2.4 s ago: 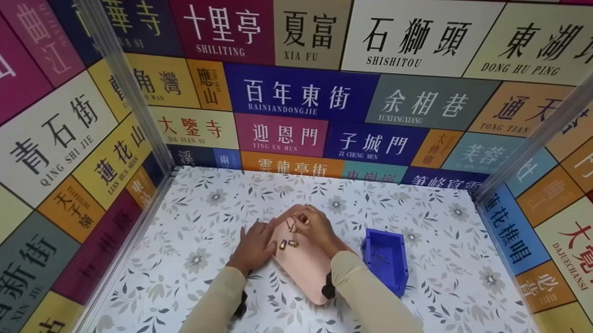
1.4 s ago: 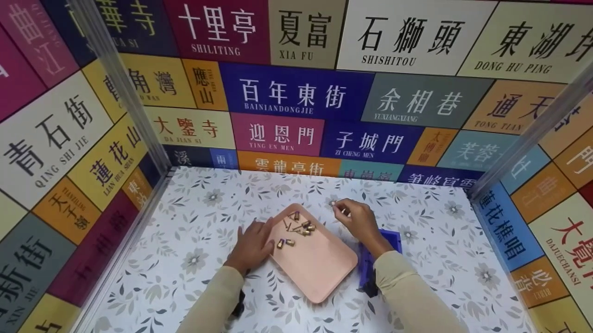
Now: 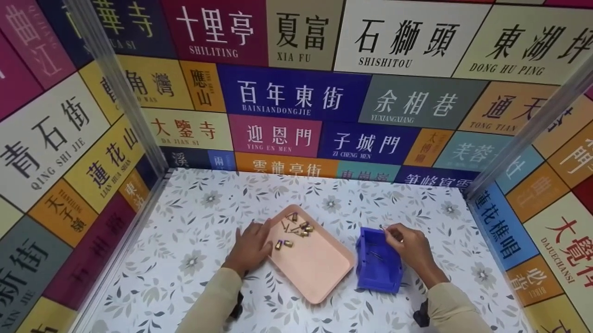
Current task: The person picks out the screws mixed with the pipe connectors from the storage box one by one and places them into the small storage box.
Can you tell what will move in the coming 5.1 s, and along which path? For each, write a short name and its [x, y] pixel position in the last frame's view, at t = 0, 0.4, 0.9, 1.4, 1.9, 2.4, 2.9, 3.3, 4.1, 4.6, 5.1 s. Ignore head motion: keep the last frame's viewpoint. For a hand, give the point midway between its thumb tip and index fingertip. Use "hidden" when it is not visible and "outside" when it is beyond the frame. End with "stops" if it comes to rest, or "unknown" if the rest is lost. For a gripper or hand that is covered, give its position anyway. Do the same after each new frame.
right hand: [392, 228] [392, 230] [392, 231] [392, 231] [392, 232] [385, 231] [360, 224] [331, 221] [297, 216] [294, 219] [292, 224]

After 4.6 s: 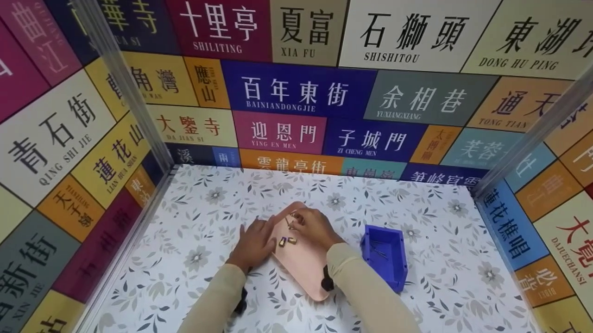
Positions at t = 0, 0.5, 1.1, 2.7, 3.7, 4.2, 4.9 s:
thin metal screw: [291, 224] [291, 224] [291, 224] hidden [334, 204] [366, 209] [383, 226]
right hand: [298, 216] [296, 221] [295, 222] [297, 211] [336, 203] [367, 208] [383, 226]

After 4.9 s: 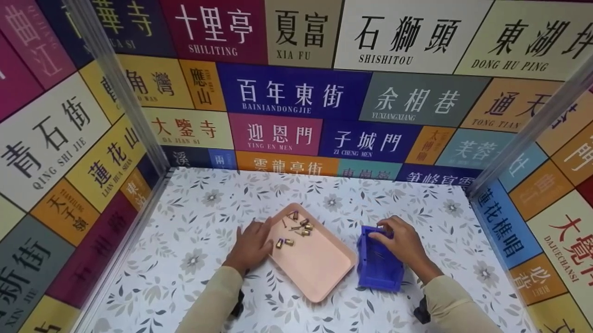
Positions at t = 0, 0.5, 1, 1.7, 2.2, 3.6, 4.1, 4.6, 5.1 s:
right hand: [379, 226] [382, 232] [383, 235] [384, 235] [384, 236] [324, 221] [301, 214] [291, 210] [286, 213]

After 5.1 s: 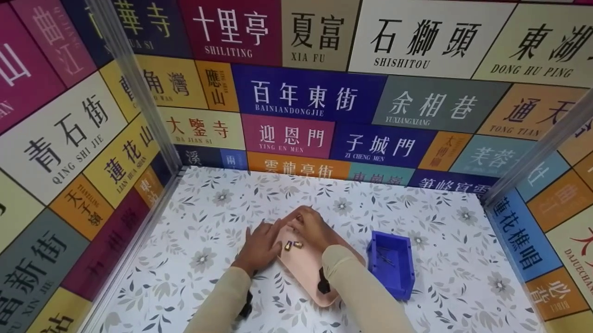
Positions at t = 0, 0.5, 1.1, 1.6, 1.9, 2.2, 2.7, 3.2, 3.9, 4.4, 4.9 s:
thin metal screw: hidden hidden hidden hidden hidden hidden hidden hidden [311, 222] [323, 220] [348, 218]
right hand: [296, 215] [297, 216] [303, 223] [303, 224] [304, 225] [304, 225] [305, 221] [311, 213] [317, 211] [331, 210] [356, 208]

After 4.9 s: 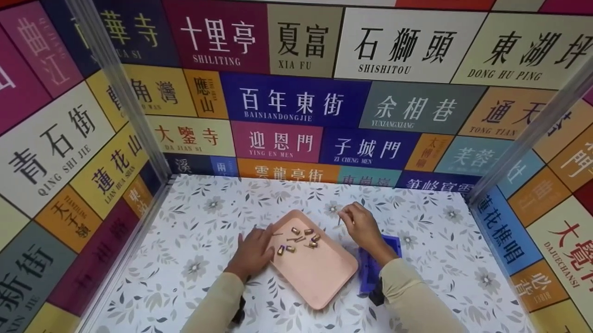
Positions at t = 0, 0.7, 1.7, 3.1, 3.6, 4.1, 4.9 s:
thin metal screw: [339, 220] [380, 228] [385, 233] hidden hidden hidden hidden
right hand: [346, 210] [386, 220] [394, 231] [391, 234] [373, 232] [340, 231] [312, 225]

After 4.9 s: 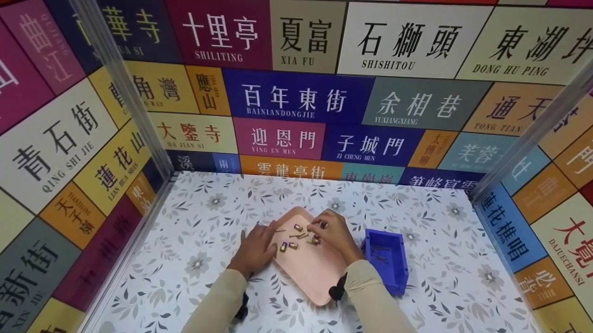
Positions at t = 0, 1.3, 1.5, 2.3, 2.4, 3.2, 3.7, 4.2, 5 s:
thin metal screw: [280, 231] [280, 231] [280, 231] hidden hidden hidden hidden hidden [316, 215]
right hand: [315, 222] [292, 221] [289, 221] [288, 226] [288, 226] [290, 224] [291, 223] [295, 219] [317, 212]

